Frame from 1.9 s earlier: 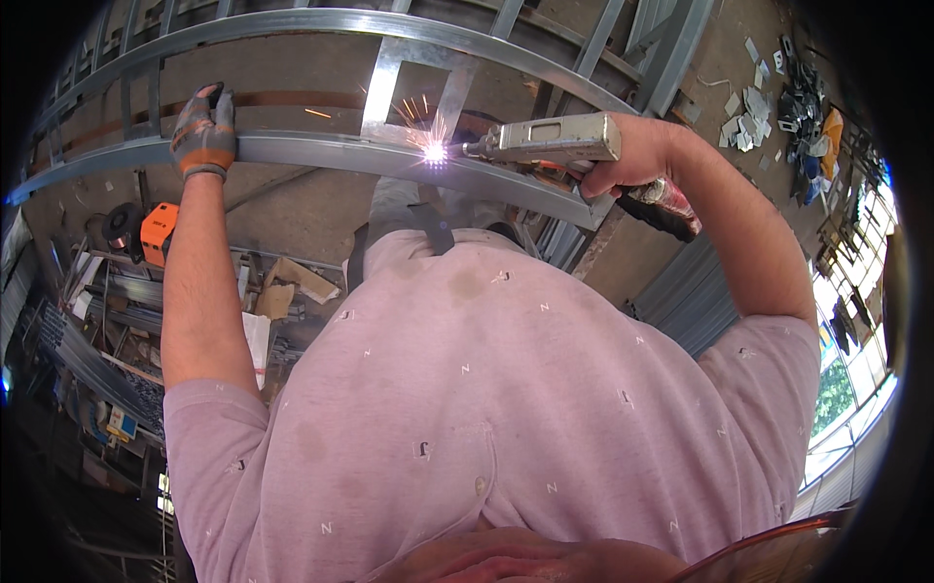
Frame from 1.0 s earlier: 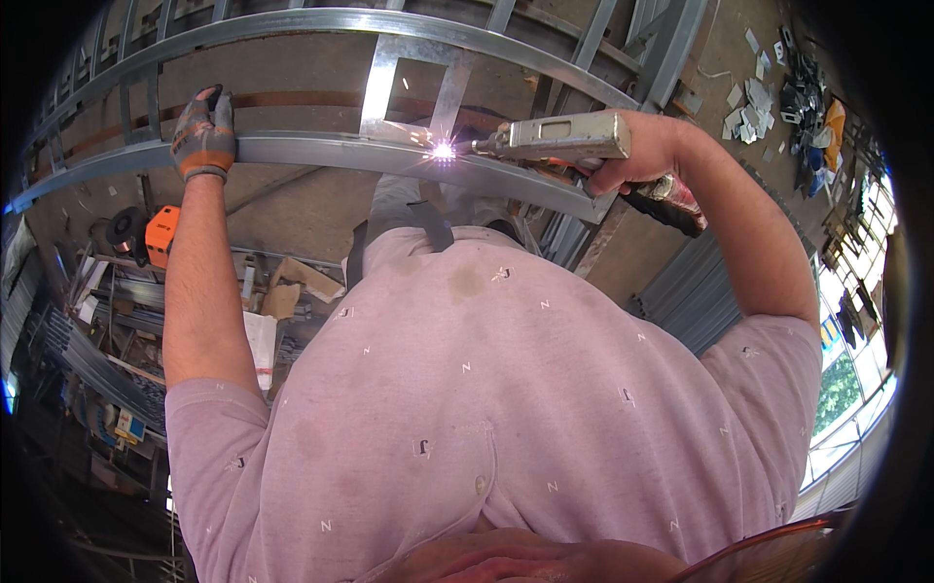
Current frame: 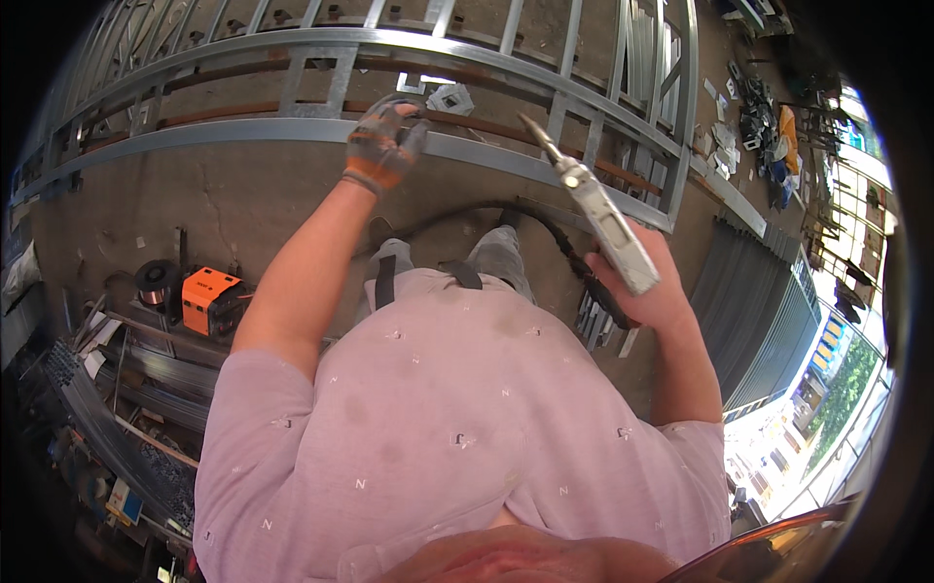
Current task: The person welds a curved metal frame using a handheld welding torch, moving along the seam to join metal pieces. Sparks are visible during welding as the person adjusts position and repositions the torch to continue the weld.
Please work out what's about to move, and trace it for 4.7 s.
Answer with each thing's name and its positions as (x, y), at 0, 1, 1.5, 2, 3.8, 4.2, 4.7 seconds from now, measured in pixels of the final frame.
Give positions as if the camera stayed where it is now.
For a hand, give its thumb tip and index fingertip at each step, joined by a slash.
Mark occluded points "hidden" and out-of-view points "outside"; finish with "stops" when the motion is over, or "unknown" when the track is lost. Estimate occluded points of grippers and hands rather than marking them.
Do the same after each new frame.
silver handheld welding torch: (606, 222) (349, 92) (346, 97) (348, 95) (356, 92) (363, 93) (367, 91)
left hand: (420, 120)/(414, 104) (239, 89)/(228, 79) stops
right hand: (594, 260)/(598, 237) (381, 117)/(381, 92) (377, 120)/(380, 96) (379, 119)/(382, 97) (387, 118)/(387, 96) stops

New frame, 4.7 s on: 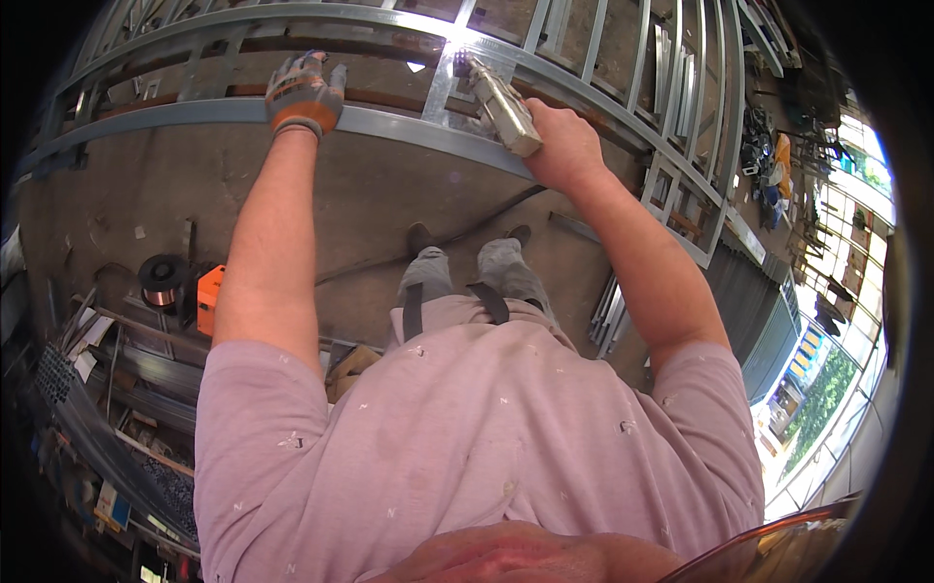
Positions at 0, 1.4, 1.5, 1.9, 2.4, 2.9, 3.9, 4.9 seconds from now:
silver handheld welding torch: (505, 112) (548, 131) (547, 133) (550, 134) (554, 137) (560, 139) (521, 108) (517, 115)
left hand: (339, 66)/(320, 51) (333, 65)/(313, 51) (332, 66)/(312, 52) (330, 65)/(312, 51) (330, 64)/(312, 49) (329, 66)/(311, 51) (309, 100)/(297, 84) (303, 105)/(296, 88)
right hand: (524, 142)/(530, 119) (563, 157)/(568, 136) (564, 157)/(569, 138) (566, 160)/(570, 137) (571, 159)/(573, 138) (578, 164)/(577, 139) (550, 153)/(544, 148) (550, 156)/(539, 154)

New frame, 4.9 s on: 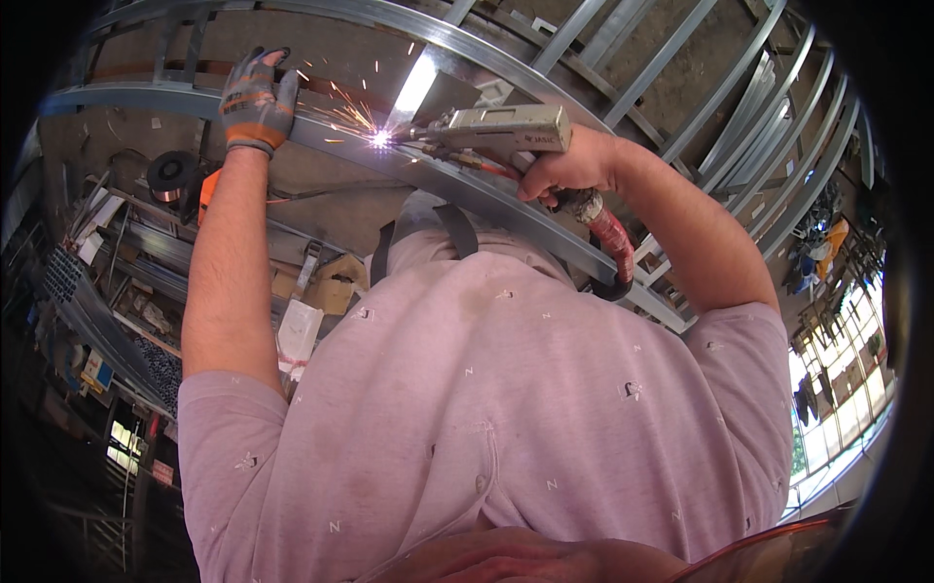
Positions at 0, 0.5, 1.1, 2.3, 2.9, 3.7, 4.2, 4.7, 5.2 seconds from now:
silver handheld welding torch: (506, 133) (508, 135) (523, 141) (563, 179) (566, 183) (614, 199) (524, 212) (252, 49) (236, 44)
left hand: (287, 68)/(283, 46) (286, 67)/(282, 47) (285, 68)/(279, 48) (278, 68)/(271, 50) (278, 70)/(271, 52) (282, 69)/(277, 49) (300, 86)/(294, 61) (117, 84)/(136, 87) (135, 76)/(138, 82)
right hand: (524, 195)/(516, 185) (526, 199)/(521, 187) (539, 203)/(530, 190) (577, 239)/(559, 217) (578, 240)/(566, 220) (612, 259)/(595, 225) (498, 275)/(499, 248) (255, 123)/(256, 95) (238, 97)/(241, 83)

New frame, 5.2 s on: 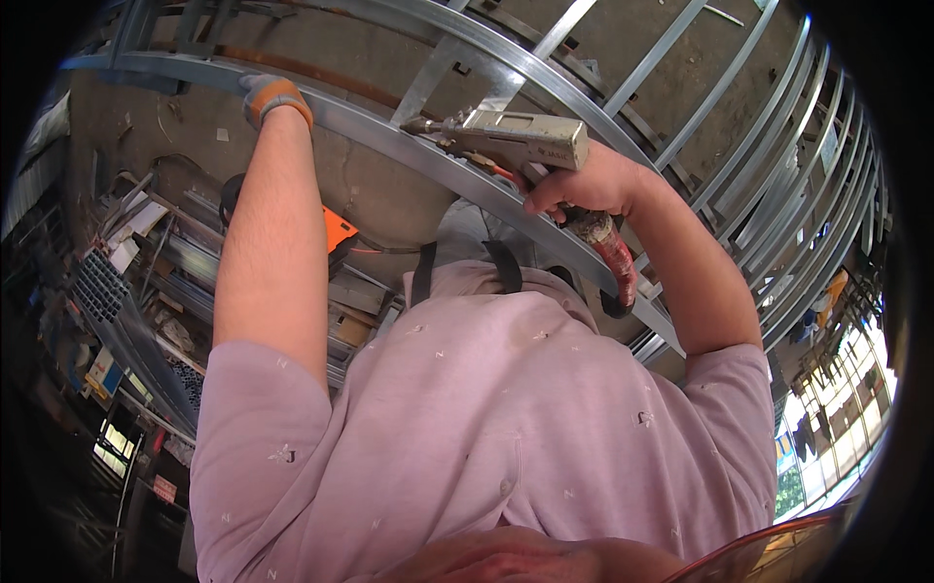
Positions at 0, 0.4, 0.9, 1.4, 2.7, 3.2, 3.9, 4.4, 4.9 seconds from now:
silver handheld welding torch: (525, 141) (519, 133) (521, 135) (526, 137) (570, 176) (571, 177) (574, 180) (576, 184) (583, 190)
left hand: (266, 80)/(260, 88) (272, 79)/(272, 96) (261, 78)/(282, 98) (274, 77)/(275, 100) (266, 83)/(262, 97) (261, 87)/(265, 99) (247, 82)/(260, 106) (250, 80)/(260, 103) (261, 74)/(268, 96)
right hand: (531, 208)/(522, 187) (529, 203)/(529, 190) (530, 201)/(527, 189) (535, 205)/(527, 190) (581, 242)/(556, 215) (578, 242)/(563, 219) (581, 243)/(571, 227) (583, 250)/(564, 225) (587, 254)/(576, 231)

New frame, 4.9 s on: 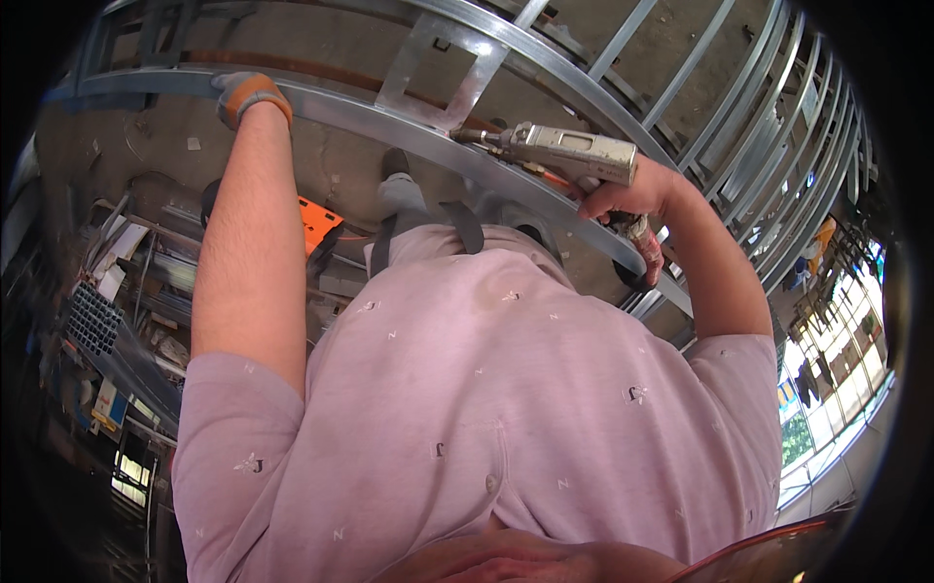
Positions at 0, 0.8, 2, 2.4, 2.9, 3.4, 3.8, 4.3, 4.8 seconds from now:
silver handheld welding torch: (575, 152) (577, 154) (542, 132) (545, 131) (555, 136) (558, 141) (562, 145) (495, 111) (485, 96)
left hand: (229, 73)/(239, 94) (247, 94)/(224, 91) (241, 48)/(256, 56) (243, 48)/(258, 62) (246, 47)/(259, 60) (250, 45)/(258, 62) (246, 48)/(257, 59) (249, 48)/(266, 58) (245, 53)/(262, 67)
right hand: (586, 214)/(572, 192) (591, 214)/(569, 188) (550, 168)/(563, 144) (554, 170)/(566, 148) (560, 175)/(572, 151) (565, 175)/(576, 152) (568, 180)/(580, 154) (507, 143)/(518, 112) (499, 130)/(511, 108)

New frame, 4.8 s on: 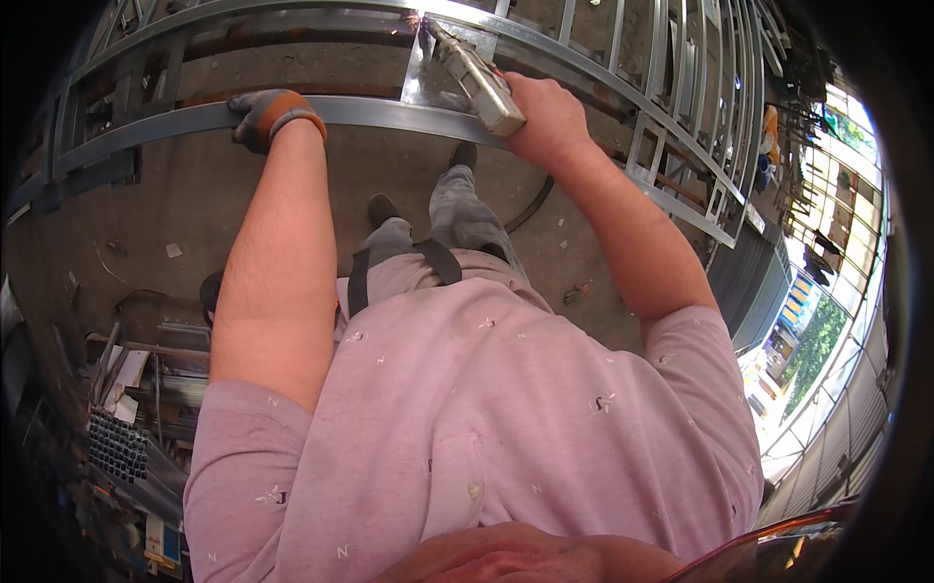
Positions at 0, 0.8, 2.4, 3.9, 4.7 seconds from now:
silver handheld welding torch: (480, 87) (487, 86) (498, 94) (506, 99) (575, 139)
left hand: (237, 100)/(250, 120) (239, 98)/(252, 116) (244, 97)/(254, 112) (236, 121)/(252, 139) (261, 259)/(259, 256)
right hand: (502, 111)/(504, 92) (507, 113)/(511, 93) (520, 121)/(519, 99) (525, 127)/(521, 106) (564, 157)/(574, 148)

